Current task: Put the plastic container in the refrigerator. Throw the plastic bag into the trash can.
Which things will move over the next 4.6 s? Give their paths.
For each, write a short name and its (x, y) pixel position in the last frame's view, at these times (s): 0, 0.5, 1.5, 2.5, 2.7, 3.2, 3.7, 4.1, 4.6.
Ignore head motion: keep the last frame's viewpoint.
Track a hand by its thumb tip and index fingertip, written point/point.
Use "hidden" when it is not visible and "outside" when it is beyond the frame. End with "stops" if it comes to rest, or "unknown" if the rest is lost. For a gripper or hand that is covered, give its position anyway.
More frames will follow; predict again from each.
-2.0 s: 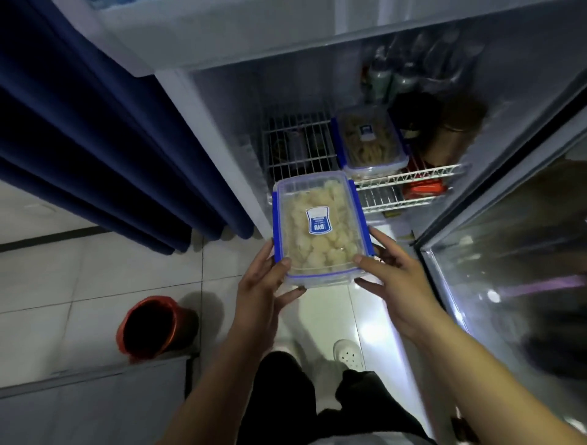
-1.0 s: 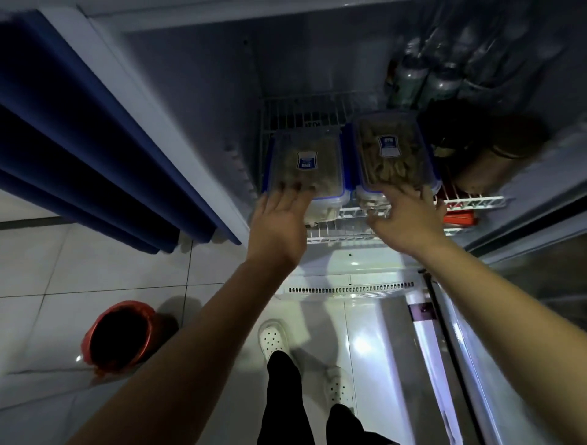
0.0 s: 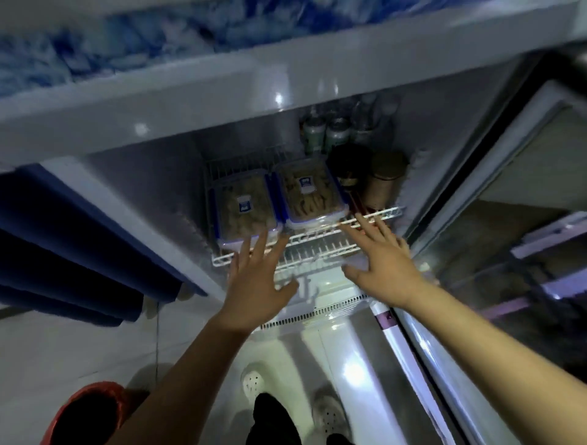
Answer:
glass refrigerator door: (514, 266) (514, 266) outside (281, 272) (289, 260) (302, 265) outside outside hidden
left hand: (298, 278)/(287, 230) outside outside (153, 362)/(79, 269) (188, 295)/(126, 225) (209, 289)/(159, 217) outside unknown

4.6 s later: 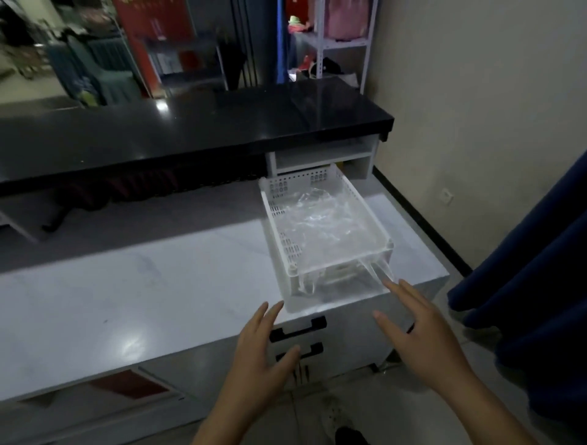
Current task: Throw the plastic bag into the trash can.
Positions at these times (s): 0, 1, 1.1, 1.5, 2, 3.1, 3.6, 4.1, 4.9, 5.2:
clear plastic bag: (323, 229) (301, 234) (282, 233) (233, 286) (228, 288) (191, 263) (197, 282) (216, 281) (211, 282) (202, 289)
clear plastic bag: hidden (340, 138) (340, 138) (319, 201) (311, 195) (197, 239) (178, 244) (196, 250) (195, 253) (188, 258)
left hand: (300, 344)/(286, 297) (276, 195)/(283, 180) (257, 197)/(264, 180) (207, 237)/(215, 229) (253, 280)/(230, 266) (189, 299)/(177, 288) (180, 288)/(173, 268) (208, 272)/(188, 261) (189, 296)/(164, 281) (182, 291)/(175, 275)
right hand: (371, 312)/(377, 278) (347, 206)/(348, 198) (336, 200)/(339, 190) (304, 185)/(298, 185) (310, 183)/(310, 187) (206, 226)/(209, 226) (202, 267)/(201, 249) (216, 272)/(218, 253) (205, 263)/(211, 243) (194, 270)/(199, 251)

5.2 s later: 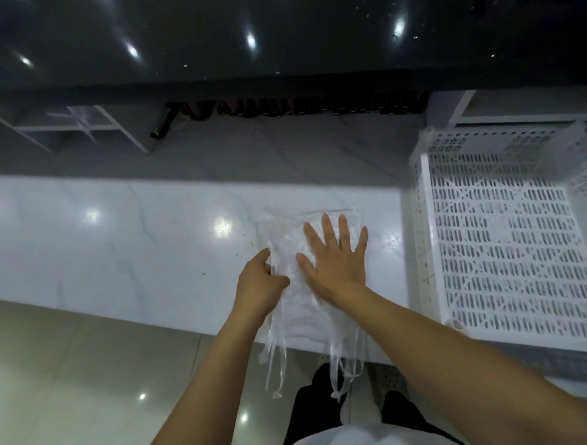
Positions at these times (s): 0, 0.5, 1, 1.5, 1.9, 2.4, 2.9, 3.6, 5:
clear plastic bag: (307, 280) (329, 269) (328, 287) (320, 283) (310, 297) (331, 277) (322, 244) (328, 298) (411, 386)
clear plastic bag: (307, 280) (329, 268) (328, 287) (320, 283) (311, 296) (331, 277) (322, 244) (328, 298) (410, 384)
left hand: (284, 278)/(278, 250) (346, 301)/(332, 259) (326, 281)/(305, 254) (344, 316)/(313, 284) (301, 273)/(287, 246) (313, 224)/(292, 195) (308, 205)/(292, 192) (329, 300)/(337, 287) (393, 357)/(424, 346)
right hand: (301, 251)/(310, 221) (361, 218)/(368, 191) (316, 257)/(307, 234) (316, 238)/(307, 215) (313, 266)/(319, 231) (354, 287)/(319, 255) (308, 296)/(315, 256) (343, 287)/(346, 256) (405, 380)/(406, 361)

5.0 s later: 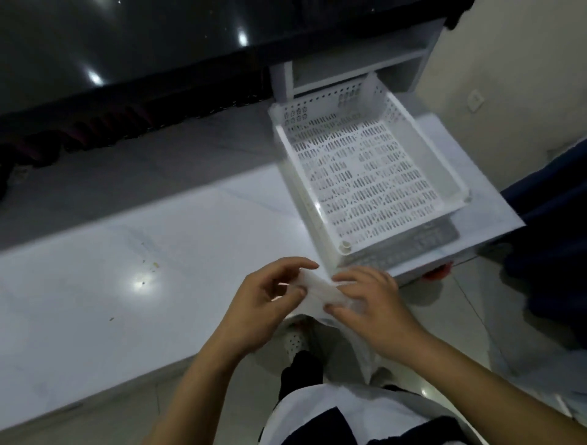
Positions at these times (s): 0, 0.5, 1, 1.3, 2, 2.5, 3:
clear plastic bag: (326, 303) outside outside outside (549, 208) (441, 239) (409, 257)
clear plastic bag: (326, 303) outside outside outside (549, 208) (441, 239) (409, 257)
left hand: (304, 288)/(318, 265) outside outside outside (564, 232)/(546, 224) (469, 258)/(450, 253) (425, 267)/(412, 262)
right hand: (323, 303)/(322, 291) outside outside outside (576, 202)/(567, 185) (505, 244)/(501, 236) (461, 262)/(458, 252)

